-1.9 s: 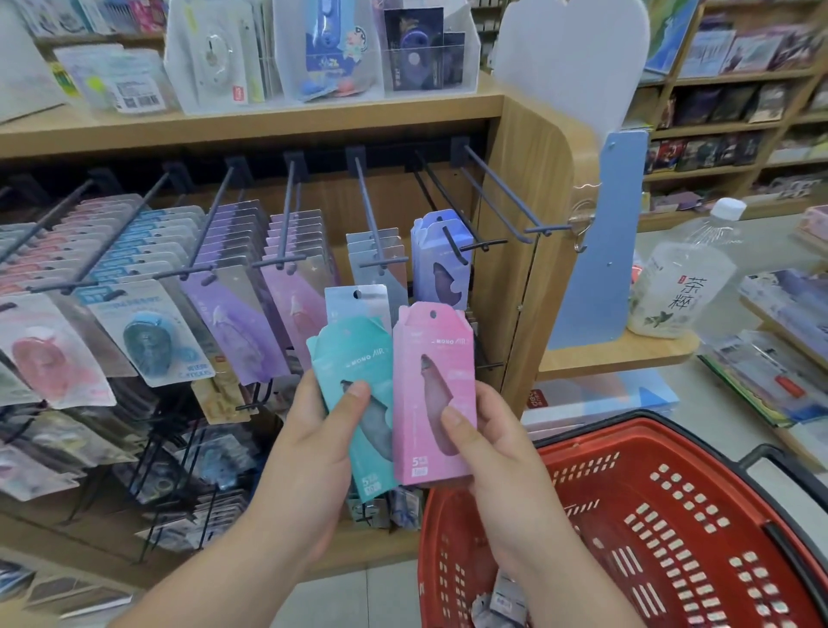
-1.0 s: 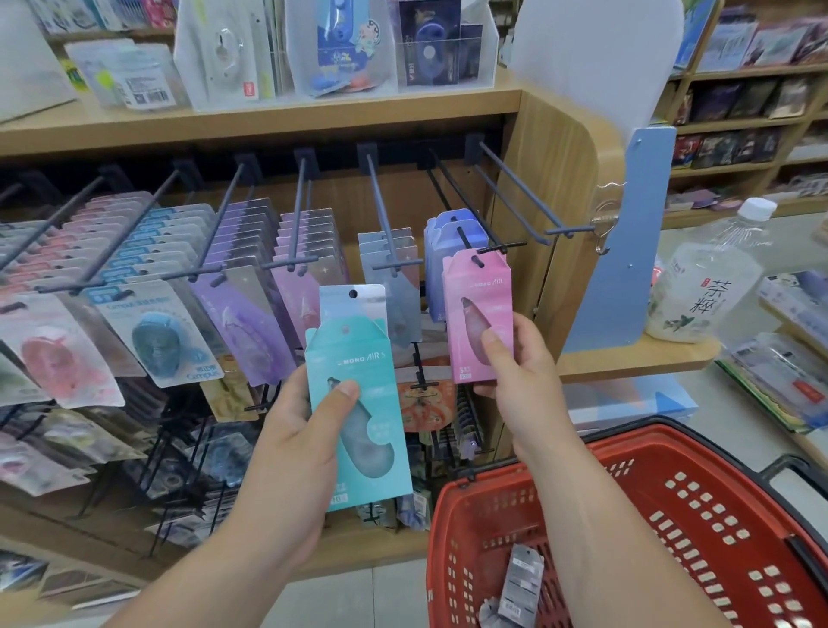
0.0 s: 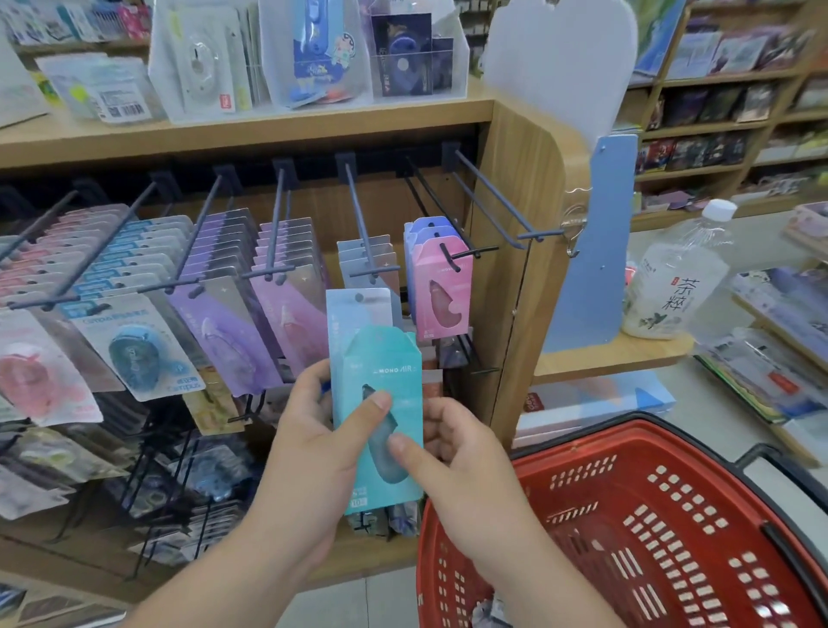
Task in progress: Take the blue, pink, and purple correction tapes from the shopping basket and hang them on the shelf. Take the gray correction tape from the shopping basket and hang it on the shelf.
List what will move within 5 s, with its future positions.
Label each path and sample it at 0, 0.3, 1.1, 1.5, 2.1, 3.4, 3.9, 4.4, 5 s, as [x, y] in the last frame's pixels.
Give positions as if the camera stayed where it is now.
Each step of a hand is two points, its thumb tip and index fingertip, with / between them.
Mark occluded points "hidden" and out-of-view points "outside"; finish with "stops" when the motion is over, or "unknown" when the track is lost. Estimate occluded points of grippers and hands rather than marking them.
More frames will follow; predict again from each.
teal correction tape box: [383, 414] [455, 360] [463, 326] [456, 311] [448, 299] hidden hidden hidden hidden
light blue correction tape pack: [352, 324] [367, 381] [371, 356] [376, 334] [376, 314] hidden hidden hidden hidden
gray correction tape box: hidden hidden hidden hidden [565, 622] outside outside [554, 591] [454, 614]
left hand: [383, 393]/[367, 364] [356, 386]/[365, 368] [361, 363]/[370, 348] [361, 339]/[372, 336] [363, 342]/[367, 333] [434, 626]/[410, 588] [435, 621]/[413, 587] outside/[521, 594] [451, 624]/[448, 607]
right hand: [392, 434]/[395, 411] [475, 371]/[473, 357] [482, 331]/[483, 322] [476, 319]/[471, 313] [473, 315]/[465, 318] outside/[590, 603] outside/[572, 611] [549, 591]/[562, 600] [488, 568]/[527, 559]

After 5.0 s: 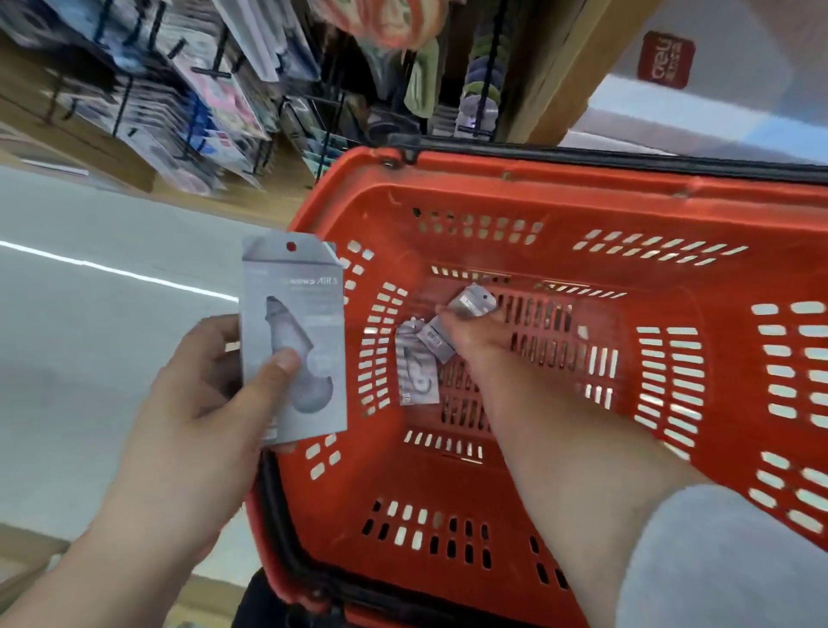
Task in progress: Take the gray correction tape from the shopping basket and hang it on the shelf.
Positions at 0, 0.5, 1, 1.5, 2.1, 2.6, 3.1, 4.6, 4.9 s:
gray correction tape box: [295, 339] [276, 360] [420, 377] [362, 342] [147, 301] [147, 305] [25, 407] hidden hidden
gray correction tape box: [457, 321] [462, 319] [493, 334] [425, 349] [225, 315] [224, 318] [296, 381] hidden hidden
gray correction tape box: [417, 364] [417, 364] hidden hidden [414, 363] [407, 361] [694, 435] hidden hidden
left hand: [281, 350]/[284, 329] [264, 381]/[270, 355] [418, 376]/[415, 356] [433, 365]/[393, 325] [222, 341]/[204, 287] [221, 342]/[209, 288] [304, 397]/[279, 318] unknown
right hand: [432, 298]/[490, 310] [431, 335]/[482, 313] [486, 353]/[469, 323] [456, 329]/[423, 322] [405, 353]/[427, 361] [409, 358]/[419, 368] [582, 354]/[570, 322] unknown

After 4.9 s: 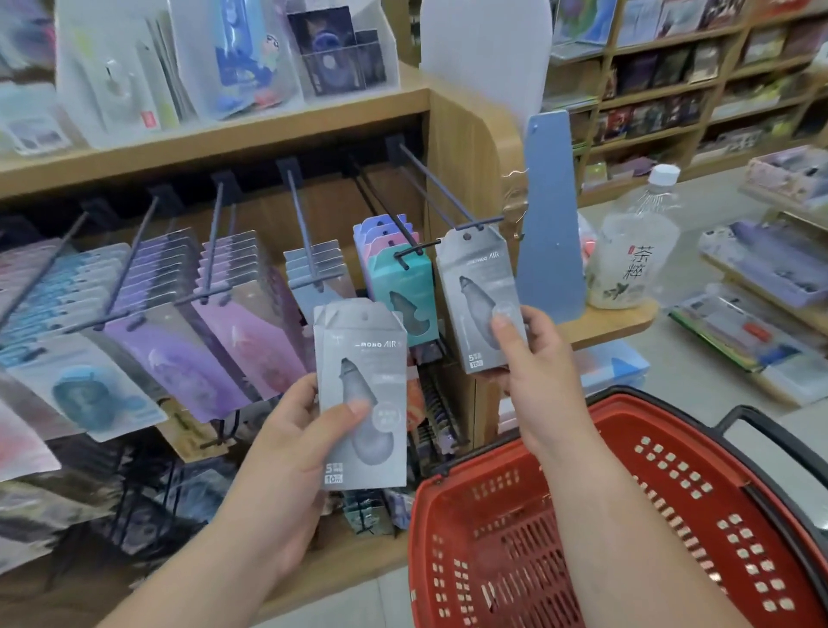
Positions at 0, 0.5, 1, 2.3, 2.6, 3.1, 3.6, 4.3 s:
gray correction tape box: [321, 363] [318, 349] [330, 344] [379, 368] [371, 374] [363, 372] [476, 326] [485, 339]
gray correction tape box: [366, 395] [366, 378] [381, 371] [476, 291] [462, 272] [450, 258] [451, 227] [451, 227]
gray correction tape box: [481, 299] [460, 265] [434, 204] stops
left hand: [364, 412]/[364, 378] [358, 401]/[359, 368] [388, 402]/[374, 365] [366, 364]/[378, 348] [360, 371]/[374, 354] [352, 371]/[366, 352] [405, 295]/[390, 275] [404, 234]/[430, 246]
right hand: [499, 314]/[493, 311] [473, 291]/[494, 313] [472, 312]/[469, 334] [492, 295]/[487, 302] [475, 277]/[505, 309] [480, 293]/[496, 321] [479, 308]/[467, 304] [492, 318]/[479, 312]

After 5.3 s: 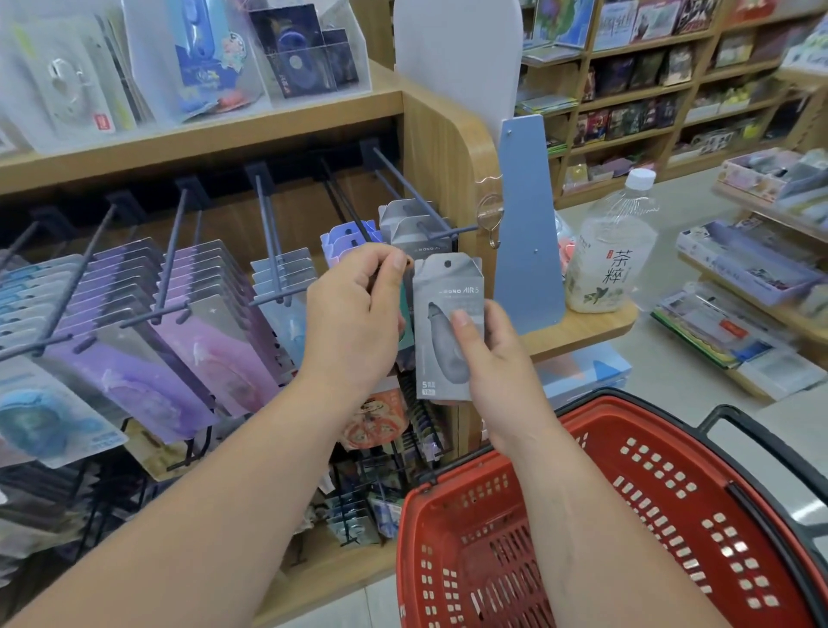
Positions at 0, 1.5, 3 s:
gray correction tape box: [449, 328] [456, 303] [432, 279]
left hand: [388, 256]/[410, 270] [388, 280]/[410, 253] [384, 267]/[408, 256]
right hand: [456, 309]/[447, 304] [471, 291]/[471, 340] [457, 298]/[491, 334]

